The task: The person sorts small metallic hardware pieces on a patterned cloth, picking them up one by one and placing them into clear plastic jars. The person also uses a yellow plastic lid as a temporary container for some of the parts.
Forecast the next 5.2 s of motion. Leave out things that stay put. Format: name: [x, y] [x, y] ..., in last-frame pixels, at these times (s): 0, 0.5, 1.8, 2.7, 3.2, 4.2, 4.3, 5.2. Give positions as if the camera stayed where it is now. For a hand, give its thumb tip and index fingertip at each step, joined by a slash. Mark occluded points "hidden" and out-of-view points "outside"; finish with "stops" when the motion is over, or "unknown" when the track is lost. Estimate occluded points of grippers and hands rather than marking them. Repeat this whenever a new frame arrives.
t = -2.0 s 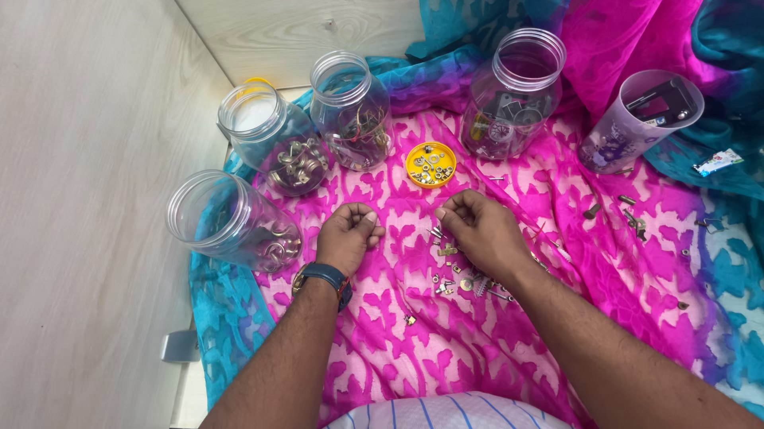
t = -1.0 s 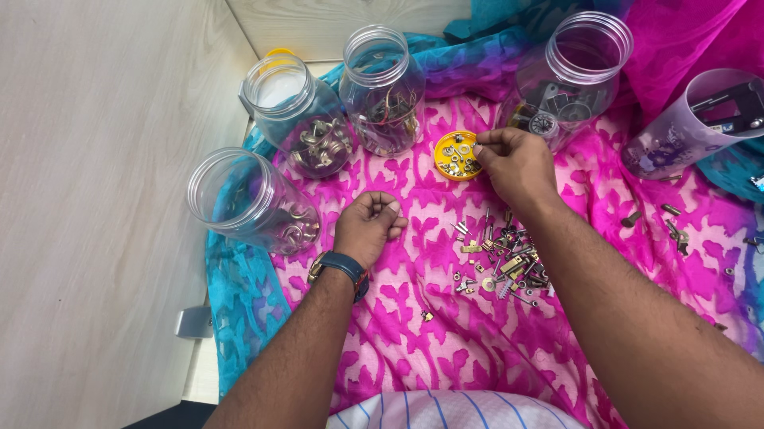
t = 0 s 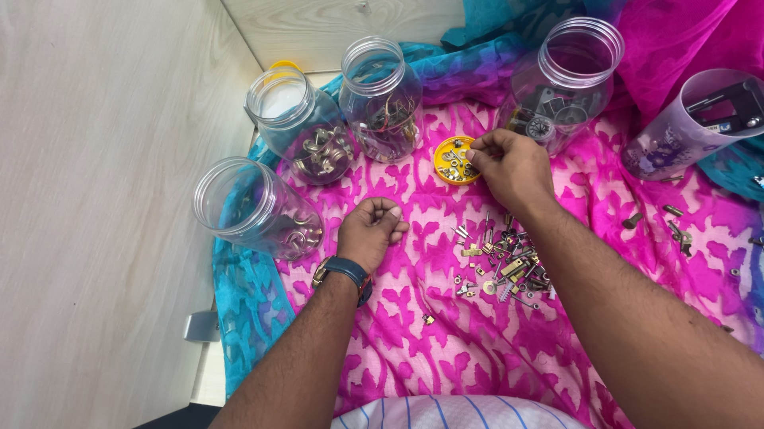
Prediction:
thin silver pin: hidden hidden hidden [462, 243] [460, 235] [457, 230] [457, 232] [448, 223]
left hand: [397, 210]/[397, 207] [416, 196]/[416, 195] [455, 190]/[449, 184] [464, 250]/[452, 249] [459, 243]/[456, 241] [453, 240]/[453, 238] [455, 244]/[453, 237] [444, 231]/[445, 220]
right hand: [472, 155]/[477, 150] [483, 159]/[487, 151] [480, 196]/[484, 188] [479, 246]/[479, 234] [474, 245]/[472, 231] [484, 230]/[479, 213] stops

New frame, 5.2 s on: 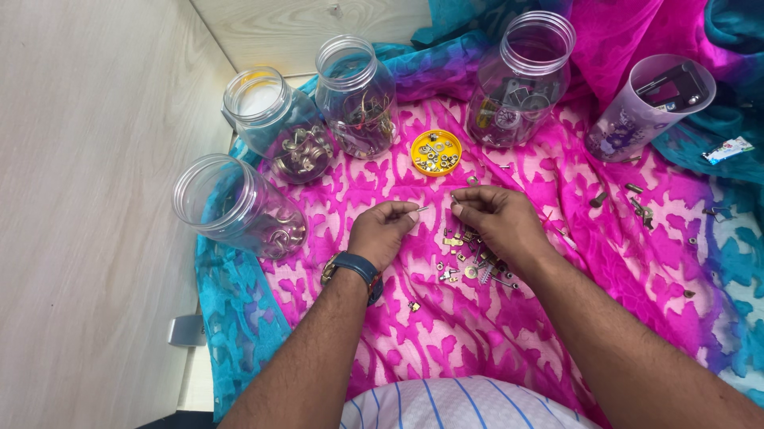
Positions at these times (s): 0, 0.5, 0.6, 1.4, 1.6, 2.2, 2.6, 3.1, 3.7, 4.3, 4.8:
thin silver pin: [421, 210] [435, 208] [433, 207] [421, 169] hidden hidden hidden hidden hidden hidden hidden
long silver screw: hidden hidden hidden hidden hidden [458, 204] [474, 191] [469, 195] [462, 193] [452, 155] hidden
left hand: [418, 217]/[418, 207] [433, 211]/[429, 206] [432, 206]/[430, 201] [421, 174]/[414, 173] [436, 202]/[427, 204] [448, 235]/[439, 227] [438, 225]/[434, 226] [437, 227]/[434, 219] [438, 219]/[433, 219] [433, 152]/[428, 149] [425, 173]/[416, 167]
right hand: [456, 209]/[452, 198] [439, 219]/[437, 212] [440, 215]/[438, 209] [458, 166]/[458, 160] [459, 189]/[463, 180] [466, 208]/[468, 200] [475, 201]/[469, 189] [477, 198]/[471, 188] [475, 199]/[476, 187] [461, 153]/[464, 141] [478, 175]/[477, 170]

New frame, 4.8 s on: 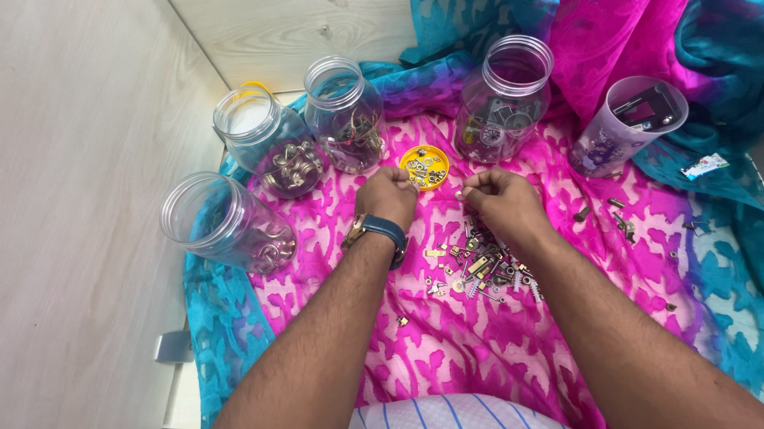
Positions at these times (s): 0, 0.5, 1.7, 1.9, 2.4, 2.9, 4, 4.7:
left hand: [414, 189]/[405, 183] [435, 269]/[427, 257] [423, 252]/[417, 250] stops
right hand: [465, 192]/[464, 186] [464, 239]/[469, 221] [459, 237]/[460, 222] [459, 235]/[463, 226] [455, 234]/[459, 216] [444, 236]/[445, 228] [448, 238]/[450, 232] [445, 238]/[451, 231]

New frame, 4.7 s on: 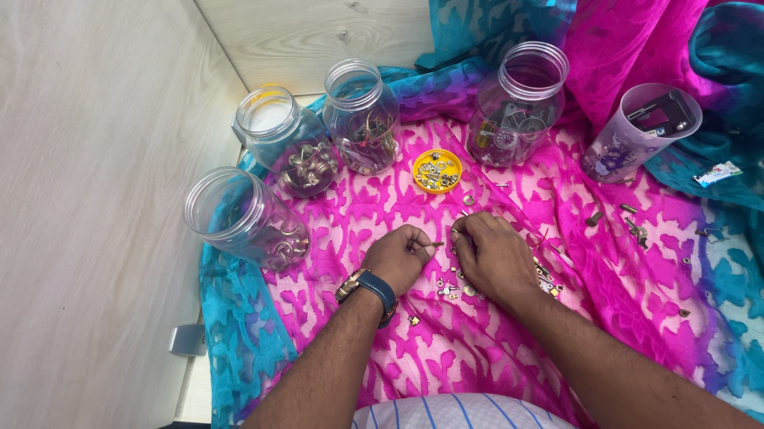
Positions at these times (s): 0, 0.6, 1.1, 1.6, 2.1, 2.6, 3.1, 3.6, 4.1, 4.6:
slim silver screw: [457, 232] [458, 234] [457, 234] [453, 234] [451, 234] [449, 244] [446, 245] [447, 241] stops
right hand: [457, 237]/[463, 231] [456, 241]/[462, 234] [454, 242]/[462, 235] [454, 240]/[458, 233] [453, 241]/[458, 232] [445, 255]/[452, 236] [444, 252]/[456, 243] [444, 248]/[455, 241] [454, 236]/[460, 229] [456, 241]/[459, 233]

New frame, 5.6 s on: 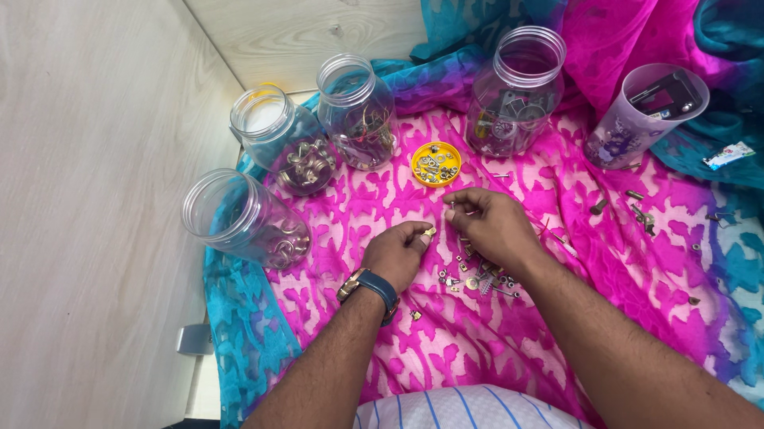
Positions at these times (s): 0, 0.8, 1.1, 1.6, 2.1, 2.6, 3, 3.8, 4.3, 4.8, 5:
flat brass piece: [430, 231] [422, 218] [422, 217] [420, 217] [430, 171] hidden hidden hidden hidden hidden hidden
slim silver screw: [451, 206] [442, 151] [444, 160] hidden hidden hidden hidden hidden hidden hidden hidden
left hand: [428, 241]/[429, 228] [418, 226]/[419, 223] [418, 225]/[418, 222] [418, 224]/[419, 221] [429, 169]/[410, 155] [447, 268]/[436, 248] [449, 260]/[439, 253] [447, 264]/[443, 258] [444, 263]/[443, 253] [447, 236]/[442, 229] [448, 235]/[442, 231]
right hand: [448, 215]/[449, 202] [447, 152]/[447, 144] [448, 168]/[451, 160] [452, 167]/[462, 162] [465, 189]/[474, 183] [455, 262]/[457, 234] [460, 247]/[461, 246] [479, 250]/[472, 240] [467, 244]/[459, 232] [460, 244]/[454, 231] [457, 245]/[453, 235]

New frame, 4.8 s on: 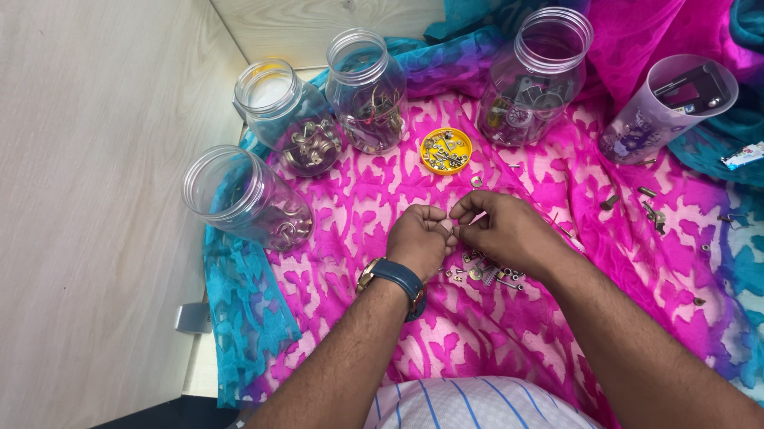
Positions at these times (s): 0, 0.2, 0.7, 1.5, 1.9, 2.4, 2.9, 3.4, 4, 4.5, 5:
tiny metal fastener: [452, 223] [455, 222] [457, 218] [457, 204] [458, 218] [460, 215] [452, 215] [452, 219] [469, 217] [488, 217] [506, 211]
left hand: [449, 222]/[445, 215] [450, 221]/[445, 217] [452, 219]/[446, 212] [453, 201]/[449, 213] [452, 213]/[445, 210] [456, 206]/[466, 225] [445, 214]/[454, 221] [443, 217]/[447, 218] [471, 249]/[463, 206] [471, 242]/[471, 238] [456, 244]/[465, 234]
right hand: [464, 231]/[457, 218] [460, 232]/[456, 221] [463, 225]/[466, 221] [461, 210]/[467, 217] [462, 227]/[461, 221] [464, 222]/[463, 217] [457, 221]/[461, 220] [460, 220]/[469, 222] [474, 221]/[483, 222] [493, 221]/[500, 219] [512, 215]/[512, 213]

